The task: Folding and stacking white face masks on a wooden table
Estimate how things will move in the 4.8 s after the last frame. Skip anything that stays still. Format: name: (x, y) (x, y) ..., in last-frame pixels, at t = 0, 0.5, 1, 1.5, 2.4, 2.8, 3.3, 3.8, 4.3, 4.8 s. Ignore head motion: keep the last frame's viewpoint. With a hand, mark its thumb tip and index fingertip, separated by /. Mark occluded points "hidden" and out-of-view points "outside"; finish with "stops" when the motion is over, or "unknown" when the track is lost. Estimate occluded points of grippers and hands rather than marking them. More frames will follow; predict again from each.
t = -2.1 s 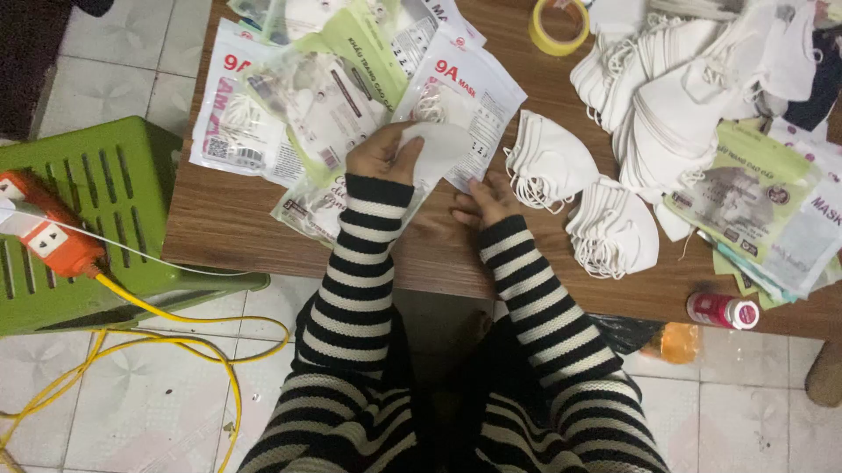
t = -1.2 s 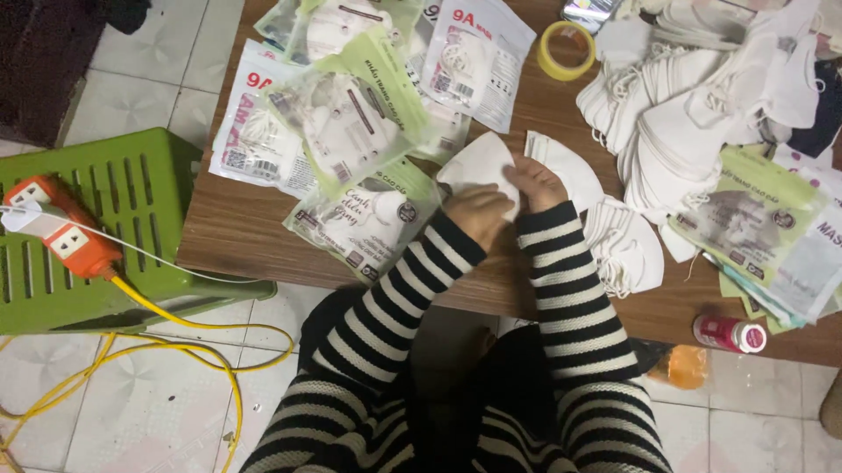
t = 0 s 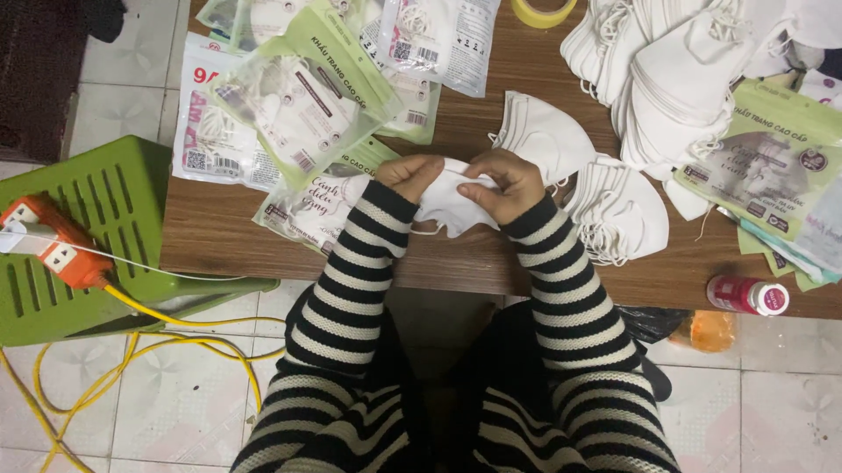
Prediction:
bunch of white face masks: (455, 196) (462, 198) (462, 188) (432, 156) (426, 155) (450, 189) (445, 172) (415, 141) (409, 139) (420, 152)
white face mask: (546, 134) (546, 134) (546, 134) (534, 139) (501, 178) (465, 198) hidden hidden hidden hidden
white face mask: hidden hidden hidden hidden hidden (537, 136) (537, 136) (544, 136) (524, 142) (512, 142)
left hand: (439, 168)/(448, 164) (444, 157)/(449, 156) (436, 161)/(444, 155) (414, 142)/(418, 134) (412, 138)/(416, 131) (429, 148)/(445, 150) (432, 153)/(428, 140) (391, 134)/(392, 122) (381, 128)/(383, 118) (390, 134)/(392, 125)
right hand: (459, 189)/(467, 174) (469, 175)/(476, 166) (488, 148)/(497, 139) (530, 144)/(562, 116) (515, 168)/(530, 144) (474, 186)/(479, 168) (476, 155)/(493, 138) (508, 160)/(522, 109) (562, 132)/(584, 100) (499, 136)/(524, 113)

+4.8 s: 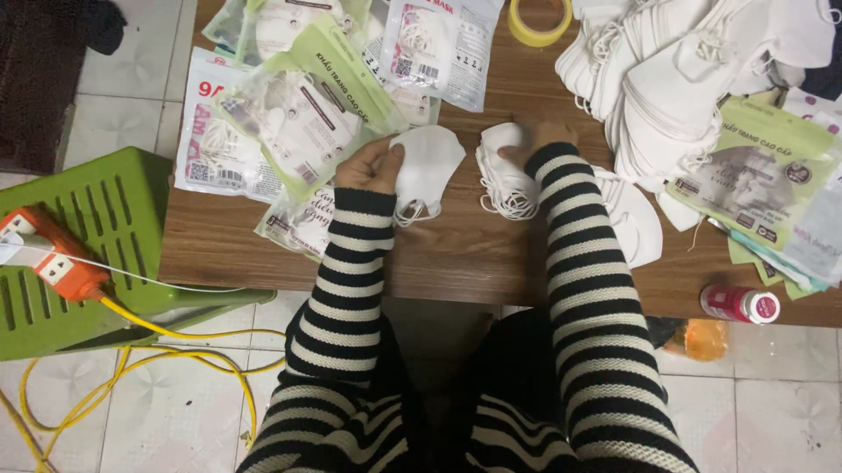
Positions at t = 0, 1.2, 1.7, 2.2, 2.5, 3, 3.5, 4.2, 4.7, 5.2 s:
bunch of white face masks: (424, 163) (460, 195) (435, 168) (434, 167) (430, 166) (452, 190) (458, 200) (447, 187) (440, 185) (446, 180)
white face mask: (510, 154) (468, 200) hidden hidden hidden hidden hidden hidden hidden hidden
white face mask: hidden (534, 158) (511, 165) (509, 165) (507, 167) (466, 203) hidden hidden hidden hidden
white face mask: hidden hidden hidden hidden hidden (538, 167) (538, 167) (511, 172) (512, 172) (474, 195)
left hand: (394, 146)/(396, 137) (441, 167)/(443, 157) (421, 154)/(421, 145) (410, 150)/(411, 139) (410, 149)/(411, 139) (434, 162)/(436, 153) (451, 174)/(450, 165) (421, 168)/(432, 159) (421, 168)/(433, 166) (443, 170)/(444, 163)
right hand: (497, 148)/(521, 126) (469, 176)/(480, 168) (517, 151)/(523, 135) (506, 166)/(524, 142) (513, 164)/(524, 146) (471, 177)/(473, 174) (461, 178)/(467, 175) (513, 173)/(529, 151) (517, 162)/(526, 148) (474, 180)/(483, 168)

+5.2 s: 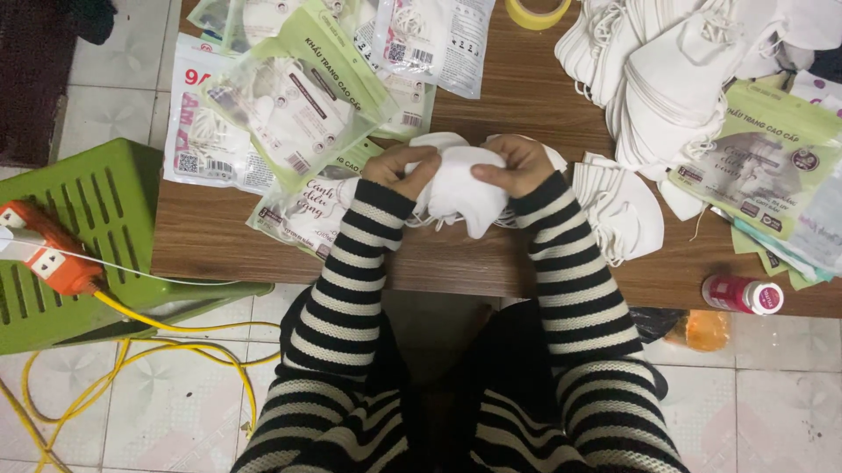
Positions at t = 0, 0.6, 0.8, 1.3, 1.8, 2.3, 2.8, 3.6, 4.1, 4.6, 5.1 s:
bunch of white face masks: (439, 171) (428, 162) (428, 162) (426, 161) (446, 185) (435, 171) (429, 164) (451, 189) (454, 192) (427, 160) (423, 160)
white face mask: hidden (508, 164) (506, 163) (493, 175) (457, 200) hidden hidden hidden hidden hidden hidden
white face mask: hidden hidden hidden hidden (521, 167) (521, 167) (504, 169) (464, 201) (466, 204) hidden hidden
left hand: (437, 161)/(438, 154) (413, 145)/(414, 144) (414, 147)/(414, 145) (412, 147)/(412, 145) (438, 165)/(440, 163) (424, 156)/(425, 153) (412, 147)/(414, 145) (439, 168)/(438, 164) (443, 172)/(443, 168) (410, 147)/(409, 143) (407, 144)/(406, 140)
right hand: (469, 171)/(478, 158) (505, 156)/(519, 125) (501, 167)/(522, 129) (505, 152)/(510, 145) (462, 169)/(469, 159) (494, 145)/(496, 137) (508, 165)/(521, 135) (468, 167)/(474, 158) (464, 164)/(470, 155) (498, 174)/(513, 139) (522, 145)/(526, 145)

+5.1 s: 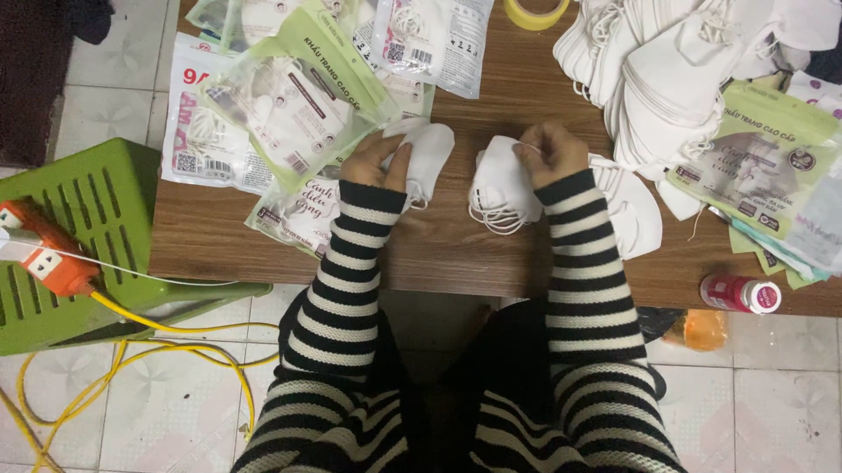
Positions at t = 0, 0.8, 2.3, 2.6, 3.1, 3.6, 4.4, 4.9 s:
bunch of white face masks: (422, 158) (454, 193) (434, 166) (433, 165) (441, 180) (456, 195) (438, 168) (434, 168)
white face mask: (507, 176) (462, 205) hidden hidden hidden hidden hidden hidden
white face mask: hidden hidden (501, 185) (501, 184) (472, 200) (461, 201) hidden hidden
left hand: (407, 142)/(406, 138) (453, 175)/(447, 166) (424, 151)/(421, 144) (423, 153)/(419, 145) (440, 160)/(437, 154) (447, 168)/(445, 163) (420, 149)/(415, 143) (426, 151)/(423, 146)
right hand: (521, 143)/(525, 143) (461, 169)/(467, 159) (503, 177)/(510, 156) (508, 166)/(514, 155) (475, 165)/(482, 154) (460, 163)/(467, 156) (503, 169)/(510, 146) (494, 167)/(500, 157)

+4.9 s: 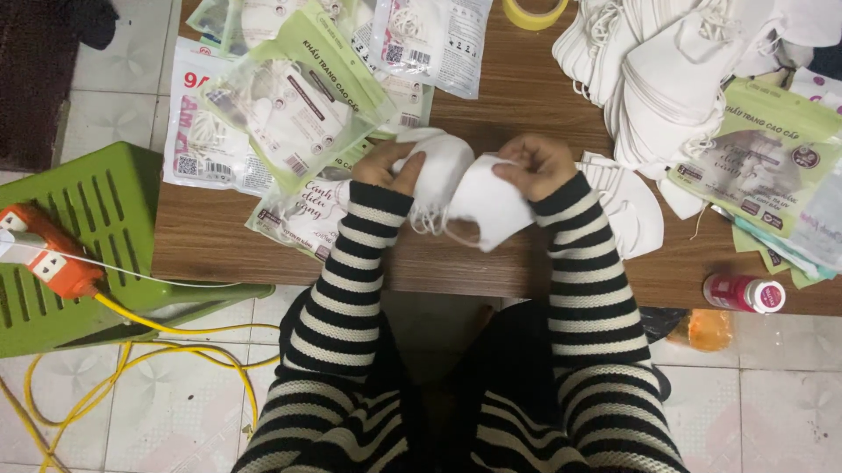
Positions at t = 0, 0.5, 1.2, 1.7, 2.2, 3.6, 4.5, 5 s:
bunch of white face masks: (433, 169) (457, 198) (438, 176) (447, 183) (474, 218) (457, 199) (456, 196) (454, 216)
white face mask: (491, 200) (466, 210) hidden hidden hidden hidden hidden hidden
white face mask: hidden hidden (500, 196) (531, 162) (482, 220) hidden hidden hidden
white face mask: hidden (629, 213) (629, 213) (629, 213) (629, 213) (511, 212) (472, 203) (483, 198)
left hand: (425, 153)/(422, 147) (452, 177)/(447, 168) (403, 148)/(400, 127) (425, 168)/(422, 148) (460, 194)/(454, 185) (439, 162)/(445, 157) (438, 161)/(432, 163) (434, 156)/(435, 157)
right hand: (493, 167)/(499, 157) (461, 174)/(467, 167) (497, 178)/(510, 163) (545, 148)/(562, 148) (496, 178)/(497, 164) (513, 196)/(524, 173) (510, 199)/(504, 175) (523, 180)/(528, 176)

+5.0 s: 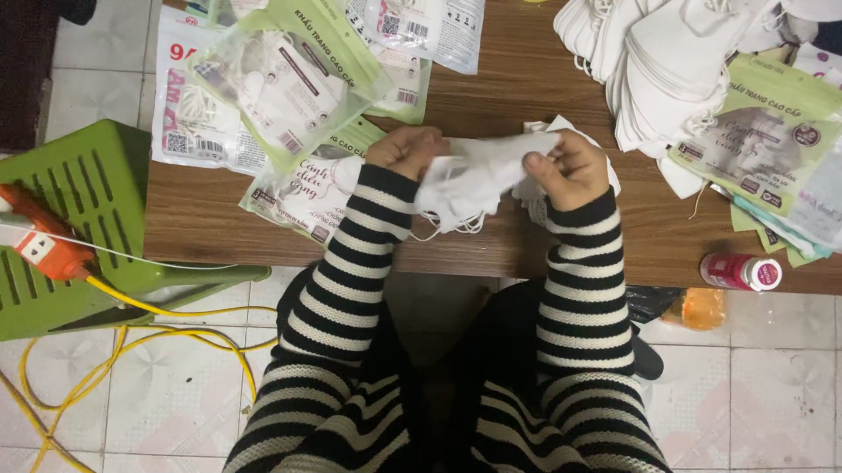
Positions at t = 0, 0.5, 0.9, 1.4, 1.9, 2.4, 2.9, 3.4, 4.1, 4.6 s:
bunch of white face masks: (455, 191) (461, 181) (461, 181) (461, 181) (462, 180) (480, 176) stops
white face mask: (484, 171) (467, 207) (467, 196) (471, 201) (403, 120) (406, 131) (419, 140) (447, 156) (454, 156) (438, 142)
white face mask: hidden hidden hidden hidden hidden (491, 159) (496, 162) (483, 176) (462, 159) (442, 144)
left hand: (434, 129)/(435, 131) (451, 173)/(449, 129) (449, 161)/(455, 151) (462, 171)/(466, 162) (352, 108)/(355, 101) (358, 115)/(354, 96) (386, 122)/(392, 110) (430, 136)/(434, 121) (425, 130)/(431, 117) (404, 124)/(407, 107)
right hand: (526, 152)/(531, 148) (468, 199)/(476, 190) (475, 186)/(483, 179) (475, 182)/(479, 173) (467, 171)/(485, 135) (504, 170)/(516, 136) (512, 145)/(519, 139) (502, 151)/(512, 141) (499, 136)/(509, 128) (492, 163)/(509, 137)

